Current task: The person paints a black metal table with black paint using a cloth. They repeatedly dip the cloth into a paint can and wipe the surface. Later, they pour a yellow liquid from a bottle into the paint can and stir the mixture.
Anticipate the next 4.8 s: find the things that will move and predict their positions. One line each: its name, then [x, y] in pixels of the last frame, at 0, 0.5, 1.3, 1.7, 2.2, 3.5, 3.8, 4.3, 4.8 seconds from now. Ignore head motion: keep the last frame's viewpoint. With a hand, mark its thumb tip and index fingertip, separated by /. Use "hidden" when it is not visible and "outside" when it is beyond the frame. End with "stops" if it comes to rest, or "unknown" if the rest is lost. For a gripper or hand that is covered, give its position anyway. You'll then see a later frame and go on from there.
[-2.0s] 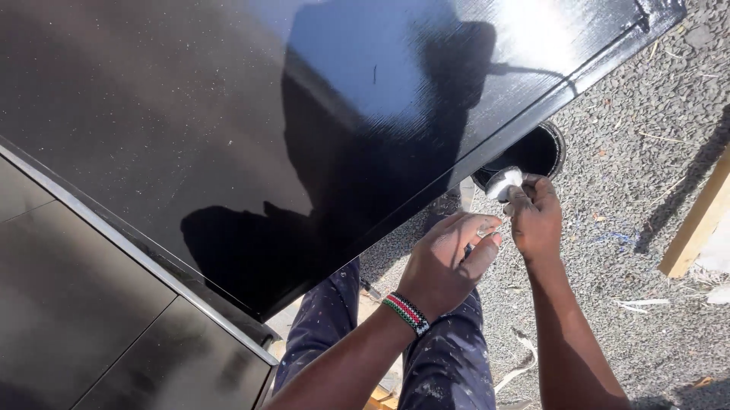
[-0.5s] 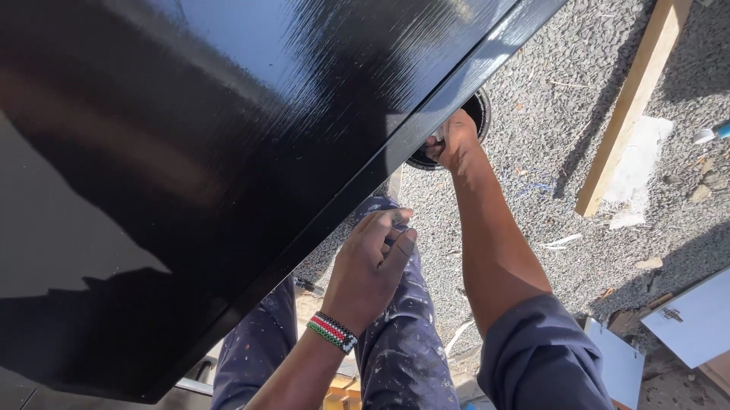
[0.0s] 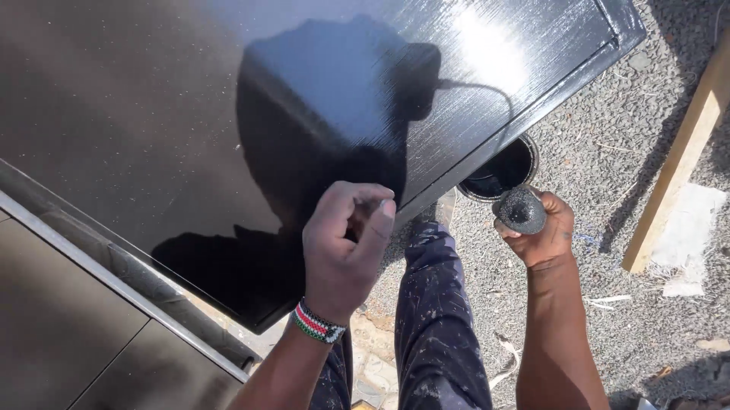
white cloth pad stained with black paint: [520, 212] [515, 232] [516, 237] [582, 244] [633, 268] [332, 158] outside [301, 186] [288, 193]
left hand: [392, 203]/[396, 191] [370, 112]/[378, 78] [370, 118]/[380, 121] [468, 195]/[474, 211] [510, 231]/[517, 224] [162, 223]/[200, 254] [132, 230]/[172, 262] outside/[53, 288] outside/[57, 301]
right hand: [537, 203]/[532, 199] [536, 220]/[520, 202] [535, 224]/[523, 205] [613, 234]/[588, 217] [663, 259]/[626, 241] [350, 162]/[358, 150] outside [303, 204]/[312, 184] [280, 209]/[307, 188]

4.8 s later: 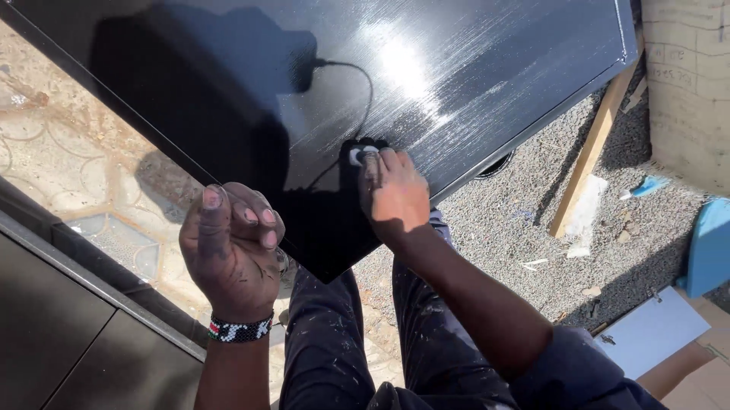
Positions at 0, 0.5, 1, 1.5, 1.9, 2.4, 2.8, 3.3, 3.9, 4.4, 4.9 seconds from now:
white cloth pad stained with black paint: [364, 156] outside [313, 222] [414, 243] [475, 171] [454, 146] [448, 147] [451, 151] [450, 156] [439, 170] [574, 150]
left hand: [211, 192]/[249, 224] [322, 163]/[347, 197] [147, 218]/[189, 236] [253, 225]/[281, 254] [498, 220]/[490, 238] [499, 190]/[489, 191] [484, 189]/[471, 189] [491, 187]/[479, 187] [491, 188]/[479, 190] [479, 193]/[473, 191] [463, 211]/[466, 215]
right hand: [362, 168]/[376, 153] outside [315, 235]/[319, 226] [423, 240]/[419, 235] [472, 178]/[478, 177] [454, 152]/[460, 148] [456, 156]/[451, 155] [459, 154]/[461, 149] [455, 152]/[462, 150] [442, 151]/[444, 155] [593, 155]/[571, 146]

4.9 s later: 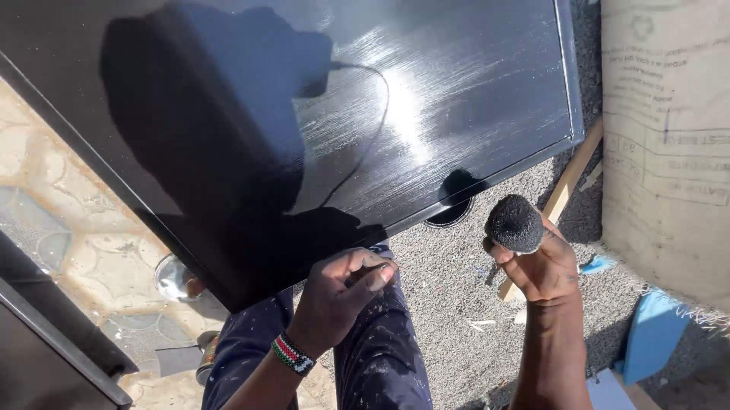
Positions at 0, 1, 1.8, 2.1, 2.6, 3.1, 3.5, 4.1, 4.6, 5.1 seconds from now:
white cloth pad stained with black paint: [513, 224] [377, 69] outside [349, 110] [185, 159] outside [311, 101] [271, 83] outside [166, 126]
left hand: [385, 269]/[389, 272] [32, 171]/[75, 172] [104, 98]/[139, 108] outside outside [114, 106]/[152, 111] outside outside/[17, 156] [159, 131]/[193, 133] outside
right hand: [530, 234]/[511, 220] [365, 75]/[377, 65] outside [350, 111]/[357, 113] [176, 182]/[181, 165] outside [319, 109]/[321, 100] [266, 92]/[285, 81] outside [170, 136]/[177, 134]

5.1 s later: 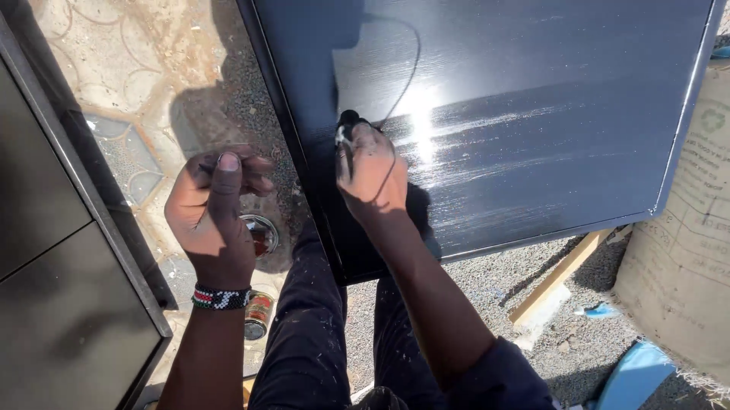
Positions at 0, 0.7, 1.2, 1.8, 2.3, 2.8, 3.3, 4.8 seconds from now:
white cloth pad stained with black paint: [344, 134] [528, 259] [479, 223] [453, 204] [452, 214] [470, 218] [500, 247] [564, 119]
left hand: [229, 154]/[245, 153] [460, 260]/[457, 261] [518, 276]/[506, 279] [498, 252]/[489, 253] [503, 251]/[496, 252] [503, 256]/[495, 257] [522, 268]/[514, 267] [408, 137]/[425, 129]
right hand: [347, 143]/[349, 142] [544, 265]/[531, 271] [479, 228]/[482, 224] [456, 213]/[451, 211] [460, 216]/[456, 212] [477, 213]/[470, 221] [511, 241]/[499, 239] [578, 118]/[576, 116]

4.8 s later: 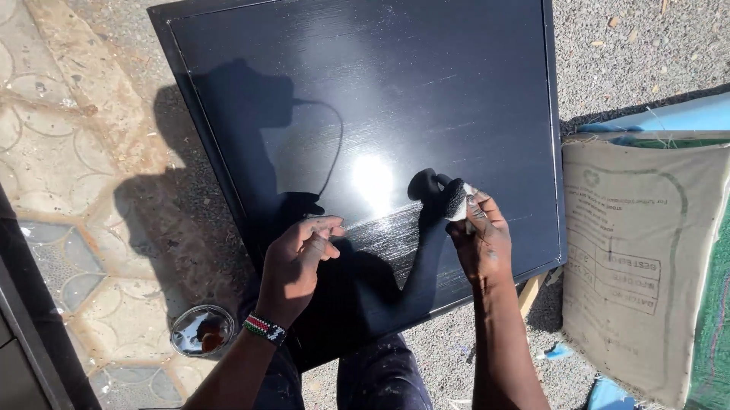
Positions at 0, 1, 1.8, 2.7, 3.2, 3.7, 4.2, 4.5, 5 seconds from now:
white cloth pad stained with black paint: [459, 200] [577, 166] [276, 240] [350, 211] [370, 190] [289, 218] [193, 251] [377, 284] [470, 364]
left hand: [325, 232]/[340, 223] [317, 183]/[326, 175] [234, 193]/[248, 180] [216, 188]/[227, 176] [249, 199]/[262, 190] [290, 199]/[301, 191] [186, 181]/[198, 168] [318, 254]/[329, 247] [422, 334]/[423, 333]
right hand: [468, 200]/[467, 198] [571, 161]/[577, 154] [271, 259]/[286, 251] [352, 215]/[352, 200] [371, 205]/[376, 192] unknown

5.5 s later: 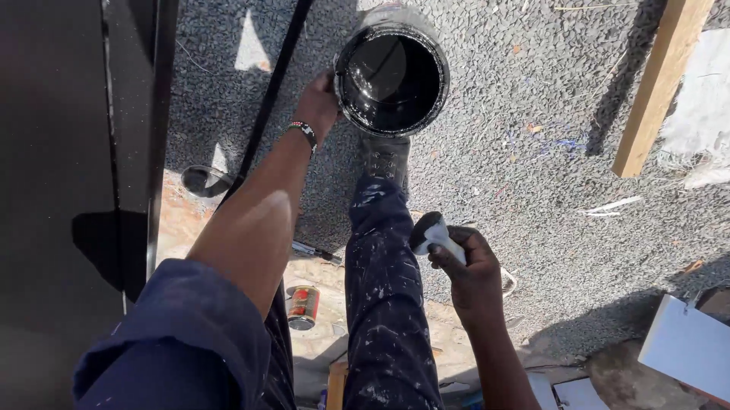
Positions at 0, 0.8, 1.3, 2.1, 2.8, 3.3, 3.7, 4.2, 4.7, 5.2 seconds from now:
white cloth pad stained with black paint: [435, 236] [429, 83] [446, 40] [426, 71] [412, 79] [387, 139] [397, 91] [392, 97] [408, 134] [386, 112]
open can of black paint: [391, 75] [420, 58] [420, 51] [420, 46] [415, 50] [413, 56] [405, 60] stops
left hand: [335, 103]/[349, 73] [369, 99]/[363, 69] [380, 100]/[373, 65] [383, 96]/[372, 60] [369, 97]/[366, 74] [367, 91]/[364, 81] [356, 91]/[355, 82] [360, 93]/[355, 86] [360, 94]/[357, 91] [359, 94]/[359, 92]
right hand: [436, 248]/[443, 234] [433, 84]/[435, 80] [465, 61]/[456, 59] [448, 72]/[442, 63] [407, 75]/[411, 76] [394, 123]/[391, 121] [399, 89]/[397, 85] [392, 102]/[390, 94] [413, 122]/[413, 141] [391, 119]/[388, 114]

